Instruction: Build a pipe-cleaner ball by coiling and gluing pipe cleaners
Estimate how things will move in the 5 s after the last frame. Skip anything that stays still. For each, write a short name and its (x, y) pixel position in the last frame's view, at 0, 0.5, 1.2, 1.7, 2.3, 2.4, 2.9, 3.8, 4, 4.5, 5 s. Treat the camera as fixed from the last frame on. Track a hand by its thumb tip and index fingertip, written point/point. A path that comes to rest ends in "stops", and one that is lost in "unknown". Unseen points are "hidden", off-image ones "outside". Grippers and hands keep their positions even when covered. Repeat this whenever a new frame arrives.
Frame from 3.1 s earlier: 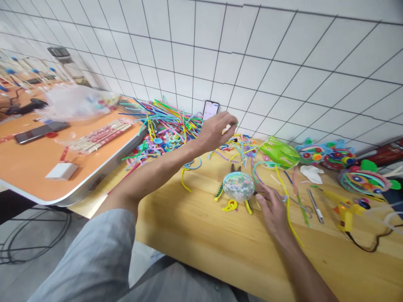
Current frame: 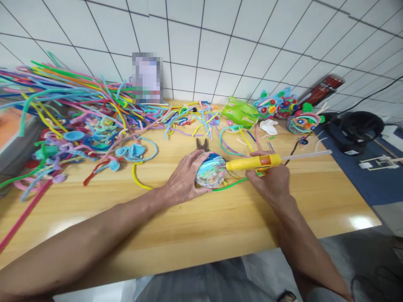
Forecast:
yellow hot glue gun: (255, 163) (257, 162) (258, 162) (259, 161) (265, 157) (265, 157) (259, 162) (255, 162) stops
left hand: (211, 190)/(210, 153) (210, 189)/(209, 154) (211, 194)/(209, 153) (211, 197)/(210, 152) (200, 182)/(211, 152) (200, 182)/(211, 152) (211, 193)/(211, 154) stops

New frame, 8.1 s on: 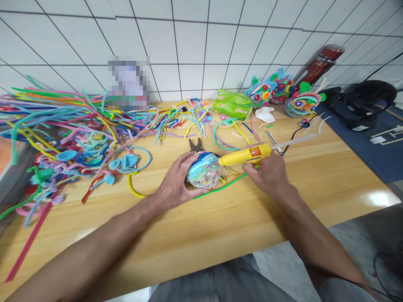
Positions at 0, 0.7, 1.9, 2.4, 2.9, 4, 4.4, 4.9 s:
yellow hot glue gun: (246, 155) (245, 156) (302, 135) (297, 137) stops
green pipe cleaner: (226, 185) (226, 185) (226, 185) (226, 185) (233, 180) (218, 158) stops
right hand: (247, 161)/(245, 156) (246, 162)/(243, 154) (294, 139)/(298, 140) (276, 159)/(277, 154) (205, 195)/(203, 198) (209, 163)/(209, 166) stops

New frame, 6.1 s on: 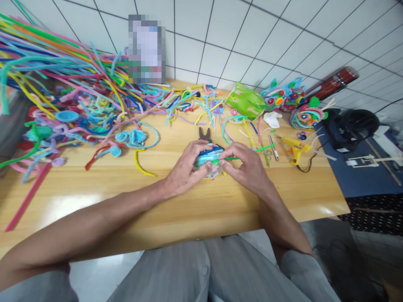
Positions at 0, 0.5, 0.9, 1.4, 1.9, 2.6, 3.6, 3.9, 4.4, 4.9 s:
green pipe cleaner: (234, 158) (232, 157) (231, 156) (233, 153) (236, 152) (244, 153) (250, 157) (250, 155) stops
left hand: (213, 165)/(215, 149) (212, 166)/(215, 151) (213, 166)/(214, 151) (212, 164)/(213, 151) (209, 164)/(214, 150) (212, 163)/(218, 150) (207, 180)/(215, 161) stops
right hand: (222, 160)/(221, 163) (225, 160)/(223, 163) (224, 162)/(220, 160) (214, 171)/(213, 165) (214, 171)/(213, 163) (215, 169)/(213, 162) (216, 168)/(213, 160) (216, 168)/(218, 156) stops

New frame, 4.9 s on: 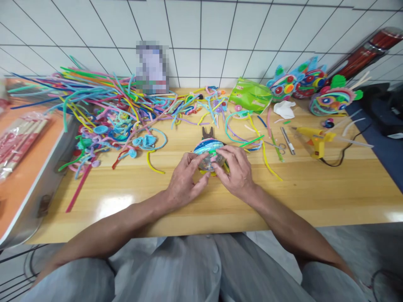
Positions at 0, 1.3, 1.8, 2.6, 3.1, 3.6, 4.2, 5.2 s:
pipe-cleaner ball: (209, 154) (208, 156) (209, 156) (209, 154) (209, 155) (208, 159) (208, 161) (209, 164)
green pipe cleaner: (242, 146) (243, 146) (243, 147) (226, 145) (226, 142) (226, 147) stops
left hand: (207, 173)/(211, 154) (203, 160)/(203, 144) (213, 162)/(217, 139) (213, 166)/(210, 141) (213, 163)/(217, 143) (211, 169)/(216, 150) (212, 168)/(214, 153) (212, 172)/(215, 156)
right hand: (214, 163)/(215, 150) (211, 165)/(211, 153) (211, 165)/(211, 153) (211, 166)/(214, 151) (221, 159)/(218, 150) (220, 155)/(221, 153) (218, 155)/(220, 150) (216, 156)/(220, 154)

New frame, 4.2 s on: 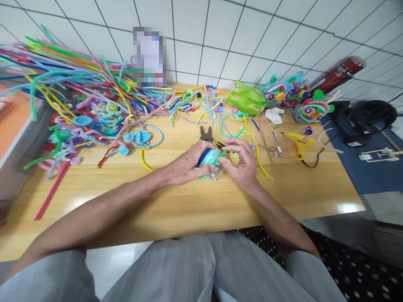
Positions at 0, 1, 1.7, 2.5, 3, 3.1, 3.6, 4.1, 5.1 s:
left hand: (215, 168)/(216, 153) (214, 172)/(217, 156) (218, 179)/(218, 150) (218, 181)/(222, 151) (214, 187)/(224, 155) (213, 185)/(224, 156) (219, 188)/(221, 152) (216, 179)/(218, 151) (217, 178)/(217, 149)

